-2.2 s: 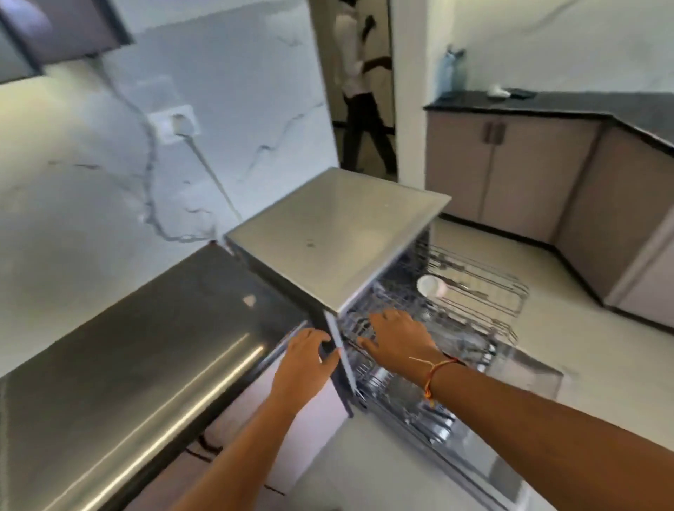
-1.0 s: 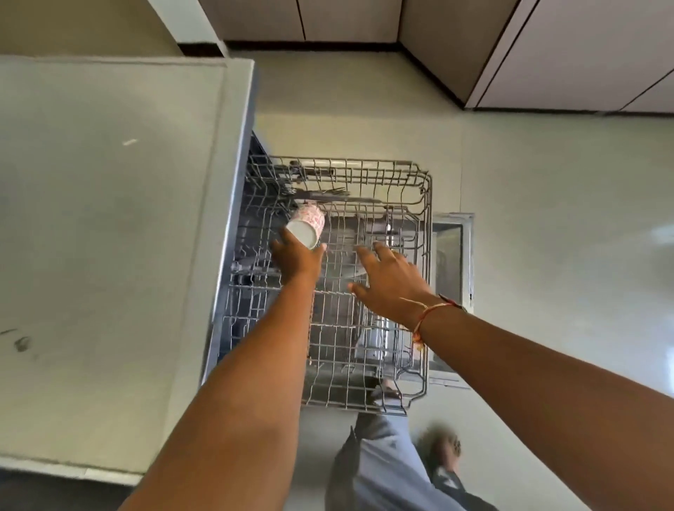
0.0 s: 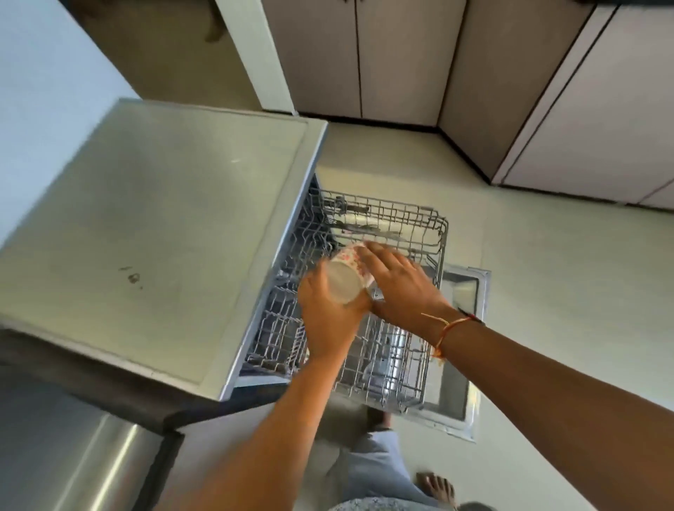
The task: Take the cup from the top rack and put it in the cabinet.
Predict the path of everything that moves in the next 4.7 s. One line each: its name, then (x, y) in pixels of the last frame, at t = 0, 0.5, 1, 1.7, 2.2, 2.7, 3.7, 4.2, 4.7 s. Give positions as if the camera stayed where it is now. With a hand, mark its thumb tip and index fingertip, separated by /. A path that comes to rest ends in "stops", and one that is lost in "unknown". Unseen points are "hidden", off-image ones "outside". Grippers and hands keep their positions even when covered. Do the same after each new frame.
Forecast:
left hand: (376, 292)/(331, 259) outside unknown
right hand: (362, 302)/(360, 241) outside unknown

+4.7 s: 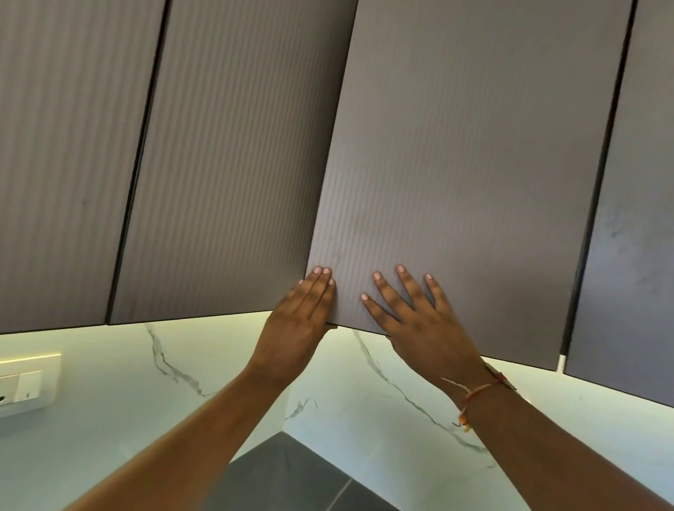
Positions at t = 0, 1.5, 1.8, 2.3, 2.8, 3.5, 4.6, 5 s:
brown cabinet door with white speck and smudges: (65, 158) (65, 158) (65, 158) (65, 158) outside hidden (410, 11) (346, 92)
left hand: (325, 323)/(325, 282) (197, 374)/(171, 313) unknown
right hand: (394, 332)/(371, 290) (233, 337)/(263, 295) unknown

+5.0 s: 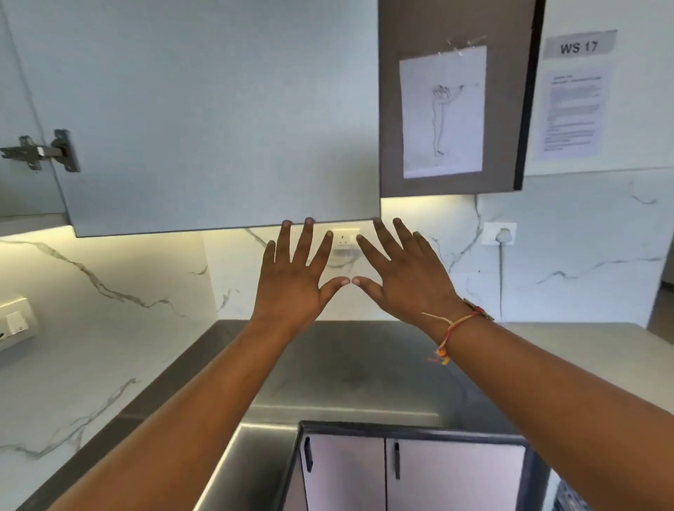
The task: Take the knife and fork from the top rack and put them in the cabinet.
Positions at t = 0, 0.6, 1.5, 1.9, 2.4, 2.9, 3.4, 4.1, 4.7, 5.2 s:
steel fork: hidden hidden hidden hidden outside outside outside outside (305, 438) outside
steel table knife: hidden hidden hidden hidden outside outside outside outside (368, 416) outside
left hand: (343, 279)/(324, 231) outside outside outside outside outside outside outside (321, 468)/(316, 466) outside
right hand: (356, 276)/(366, 239) outside outside outside outside outside outside outside (379, 433)/(365, 424) outside

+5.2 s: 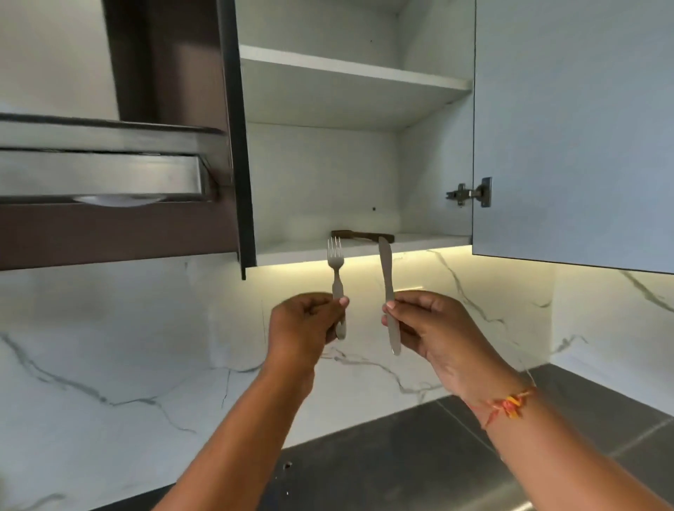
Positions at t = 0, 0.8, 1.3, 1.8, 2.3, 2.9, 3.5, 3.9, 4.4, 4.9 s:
steel fork: (338, 288) (318, 231) (321, 237) hidden hidden hidden hidden hidden hidden hidden
steel table knife: (390, 295) (399, 225) (394, 232) (399, 236) stops
left hand: (346, 297)/(346, 304) (324, 237)/(304, 237) (329, 236)/(305, 240) (357, 212)/(352, 224) (557, 422)/(544, 405) unknown
right hand: (389, 308)/(386, 300) (393, 227)/(408, 227) (393, 232)/(408, 232) (424, 212)/(426, 224) (587, 412)/(598, 414) unknown

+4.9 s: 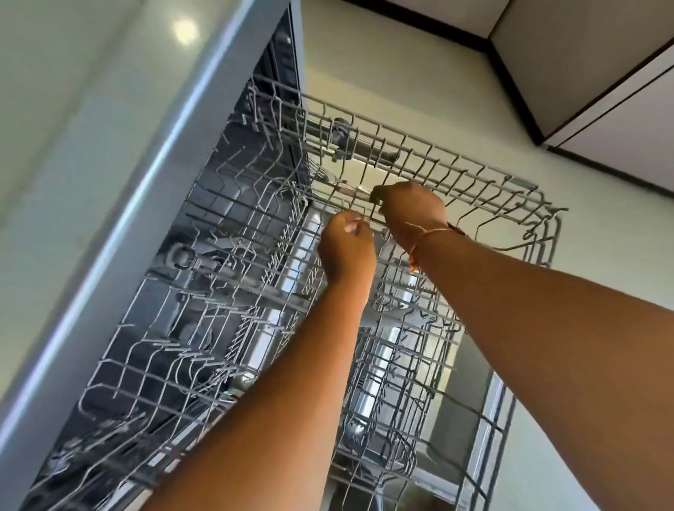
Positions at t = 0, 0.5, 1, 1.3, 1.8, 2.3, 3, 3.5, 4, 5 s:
steel fork: (348, 189) (342, 191) (372, 225) (415, 435) hidden hidden hidden hidden hidden hidden
steel table knife with pink sticker: (366, 196) (370, 199) (391, 267) (461, 478) hidden hidden hidden hidden hidden hidden
left hand: (360, 224)/(357, 215) (357, 229)/(358, 222) (416, 325)/(417, 320) outside unknown
right hand: (388, 205)/(377, 191) (394, 207)/(386, 201) (412, 326)/(416, 344) outside unknown

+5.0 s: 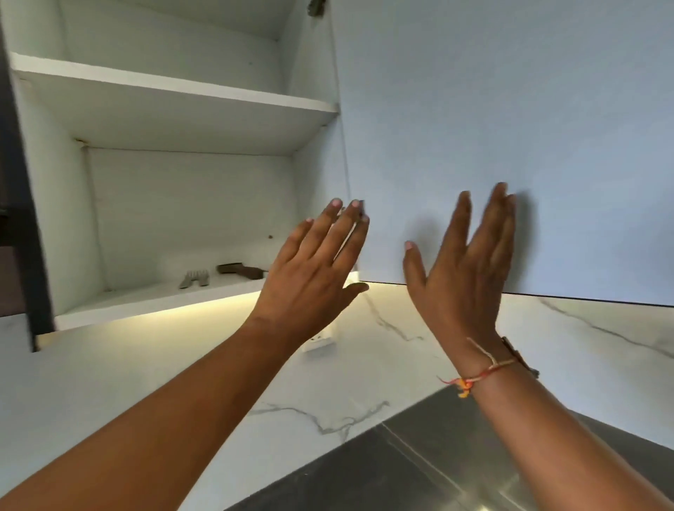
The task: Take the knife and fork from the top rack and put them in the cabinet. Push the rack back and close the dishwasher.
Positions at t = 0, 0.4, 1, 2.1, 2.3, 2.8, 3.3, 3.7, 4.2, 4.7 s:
brown cabinet door with white speck and smudges: (505, 148) (505, 148) outside (197, 107) (202, 109) (198, 113) (161, 101) (161, 101) hidden hidden
left hand: (365, 283)/(356, 216) (443, 288)/(450, 196) (549, 404)/(590, 208) (74, 372)/outside (90, 353)/(8, 274) (93, 352)/(36, 275) (120, 376)/(80, 301) (322, 467)/(279, 372) unknown
right hand: (418, 241)/(473, 196) (641, 208)/outside outside (83, 369)/(94, 288) (83, 359)/(98, 288) (114, 346)/(112, 291) (129, 360)/(166, 301) (334, 473)/(373, 385) unknown

